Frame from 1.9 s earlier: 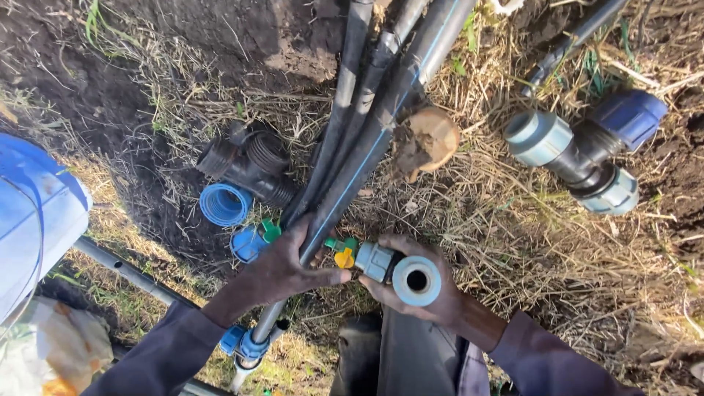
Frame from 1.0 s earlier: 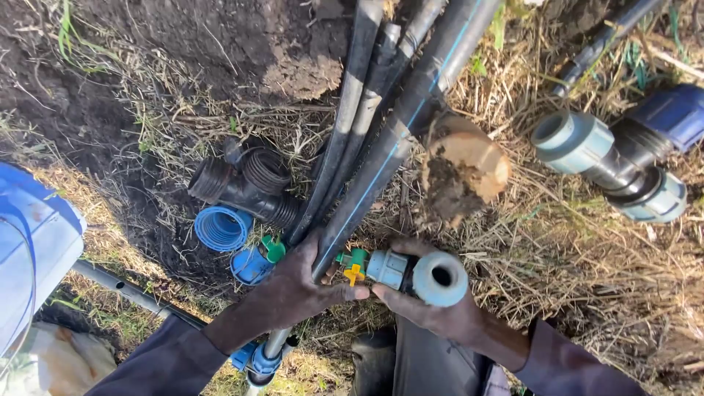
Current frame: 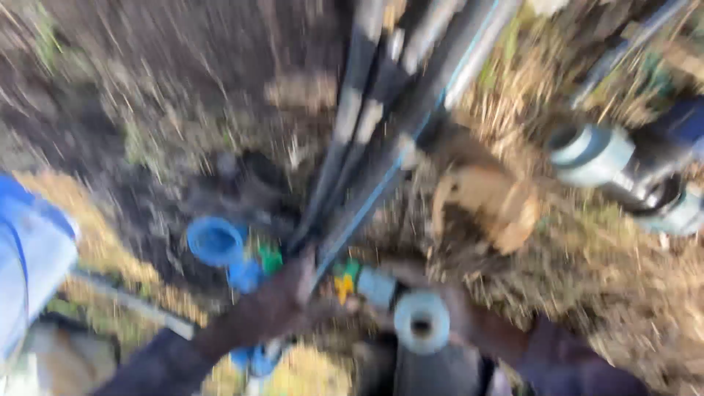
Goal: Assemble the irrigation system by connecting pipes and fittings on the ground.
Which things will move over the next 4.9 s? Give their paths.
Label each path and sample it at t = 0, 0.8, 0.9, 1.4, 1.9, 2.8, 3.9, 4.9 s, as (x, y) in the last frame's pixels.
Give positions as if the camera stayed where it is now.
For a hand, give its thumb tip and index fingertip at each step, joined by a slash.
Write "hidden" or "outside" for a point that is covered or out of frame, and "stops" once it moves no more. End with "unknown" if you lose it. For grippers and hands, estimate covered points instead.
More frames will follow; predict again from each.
black tee fitting with three pale blue caps: (407, 306) (491, 315) (531, 303) (471, 263) (475, 258) stops
green valve with yellow handle: (345, 278) (362, 303) (362, 303) (362, 303) (362, 302) (370, 281) (363, 314) (363, 312)
left hand: (360, 315)/(331, 246) (384, 337)/(353, 259) (376, 336)/(345, 263) (379, 362)/(331, 268) (324, 309)/(328, 256) (326, 301)/(337, 252) (356, 361)/(327, 282) outside/(435, 371)
right hand: (437, 285)/(382, 278) (472, 370)/(463, 322) (505, 368)/(499, 316) (454, 370)/(513, 338) (341, 350)/(359, 301) (364, 305)/(355, 289) (511, 339)/(357, 296) (496, 308)/(358, 304)

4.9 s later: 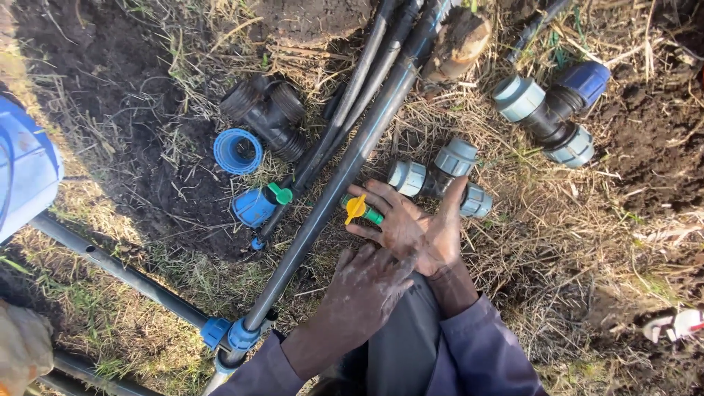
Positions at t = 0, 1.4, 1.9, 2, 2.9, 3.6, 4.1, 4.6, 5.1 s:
black tee fitting with three pale blue caps: (442, 181) (442, 181) (442, 181) (442, 181) (442, 181) (442, 181) (442, 181) (468, 199) (468, 198)
left hand: (408, 280)/(415, 252) (341, 198)/(337, 158) (357, 216)/(341, 166) (356, 219)/(338, 167) (364, 219)/(353, 180) (371, 226)/(350, 169) (372, 222)/(340, 171) (349, 235)/(321, 192) (348, 231)/(319, 187)
right hand: (465, 179)/(364, 182) (347, 215)/(347, 202) (358, 236)/(355, 203) (371, 240)/(365, 215) (387, 227)/(379, 215) (374, 236)/(378, 213) (447, 213)/(481, 179) (470, 231)/(500, 192) (468, 221)/(501, 180)

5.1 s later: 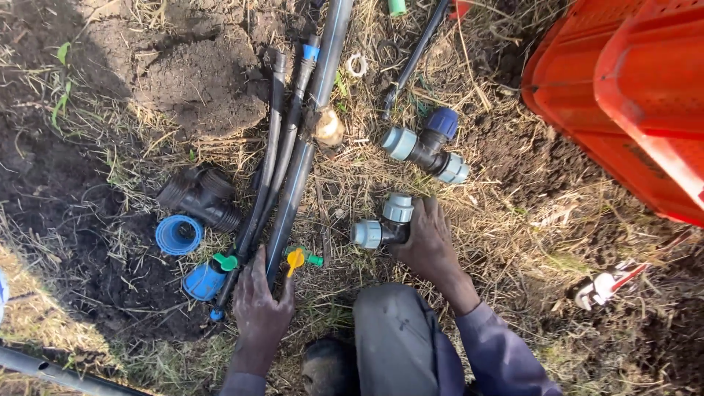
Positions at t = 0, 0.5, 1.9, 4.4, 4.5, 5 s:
black tee fitting with three pale blue caps: (392, 227) (392, 227) outside outside outside outside
left hand: (294, 282)/(260, 248) (292, 267)/(263, 243) unknown
right hand: (395, 246)/(410, 206) (390, 247)/(406, 202) outside outside outside outside

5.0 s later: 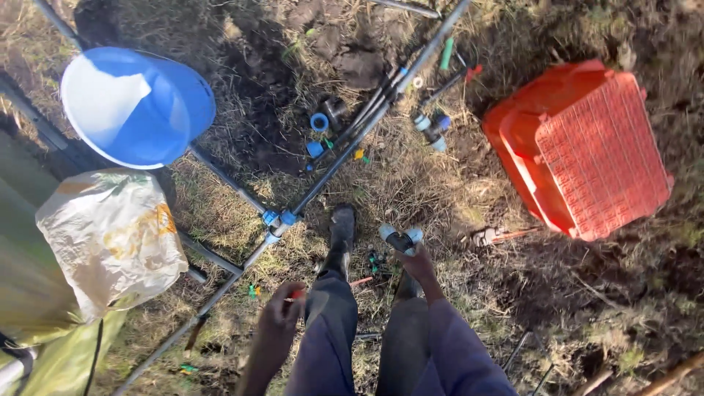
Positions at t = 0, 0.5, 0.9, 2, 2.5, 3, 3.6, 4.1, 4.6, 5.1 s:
black tee fitting with three pale blue caps: (400, 240) (413, 173) (414, 130) (407, 124) stops
metal punch tool with red T-handle: (471, 72) (471, 72) (471, 72) (469, 85) (494, 122) (435, 240) (375, 284) (342, 288) (335, 291) (347, 297)
small red-tipped insert piece: (296, 295) (474, 249) (554, 189) (556, 188) (480, 200) (403, 247) (341, 299) (317, 305) (302, 305) (318, 314)
left hand: (301, 298)/(306, 291) (478, 237)/(474, 240) (558, 184)/(553, 184) (578, 189)/(579, 187) (486, 196)/(484, 199) (397, 242)/(400, 242) (339, 301)/(343, 288) (315, 307)/(323, 291) (296, 309)/(313, 292) (317, 319)/(329, 301)
right hand: (394, 253)/(407, 247) (406, 165)/(418, 160) (435, 125)/(437, 114) (474, 82)/(478, 82) (503, 116)/(501, 111) (441, 237)/(441, 230) (382, 277)/(386, 275) (351, 286)/(351, 288) (352, 290)/(355, 294) (358, 292)/(358, 290)

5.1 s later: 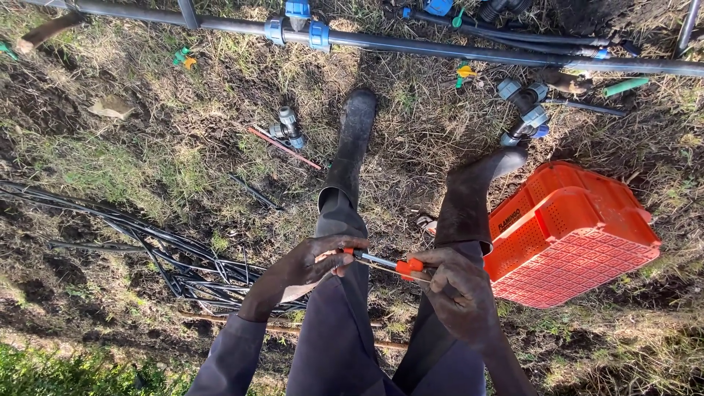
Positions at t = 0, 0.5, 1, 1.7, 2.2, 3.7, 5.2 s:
black tee fitting with three pale blue caps: (525, 101) (525, 101) (525, 101) (525, 101) (525, 101) (525, 101) (472, 234)
metal punch tool with red T-handle: (400, 267) (400, 265) (410, 285) (387, 284) (385, 250) (289, 152) (288, 153)
small red-tipped insert piece: (349, 251) (352, 244) (378, 242) (365, 238) (343, 231) hidden hidden
left hand: (348, 259)/(369, 246) (353, 249)/(369, 229) (385, 260)/(393, 227) (363, 246)/(381, 238) (347, 234)/(353, 222) (326, 148)/(309, 138) (477, 248)/(460, 236)
right hand: (423, 282)/(438, 292) (419, 275)/(436, 277) (425, 263)/(433, 267) (383, 263)/(405, 294) (377, 217)/(388, 226) (441, 203)/(443, 203) (508, 275)/(514, 251)

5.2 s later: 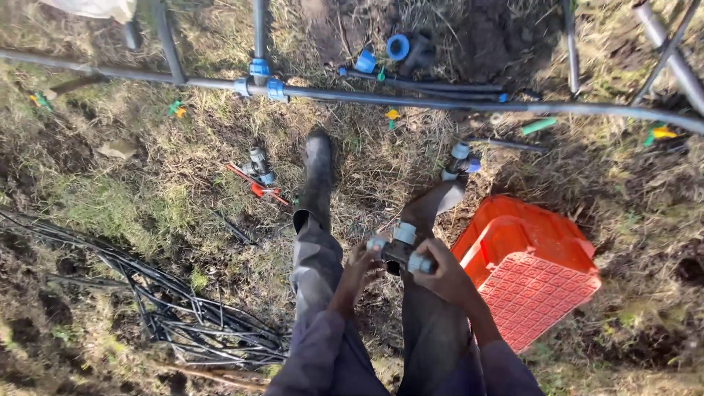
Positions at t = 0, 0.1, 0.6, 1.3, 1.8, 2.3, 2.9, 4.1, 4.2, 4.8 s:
black tee fitting with three pale blue caps: (399, 250) (412, 266) (419, 326) (274, 365) (277, 359) (287, 348) (199, 376) outside outside (34, 358)
small red-tipped insert piece: hidden hidden hidden hidden (232, 388) outside hidden (6, 363) (23, 367) hidden
left hand: (378, 247)/(374, 243) (392, 261)/(388, 256) (400, 342)/(408, 333) outside/(247, 379) (227, 394)/(239, 382) (245, 393)/(259, 385) outside/(273, 395) outside/(20, 355) (13, 368)/(38, 361) (42, 385)/(58, 376)
right hand: (410, 276)/(418, 255) (430, 289)/(432, 266) (430, 328)/(429, 315) (250, 375)/(261, 352) (235, 382)/(241, 370) (227, 344)/(224, 360) (123, 395)/outside outside outside outside

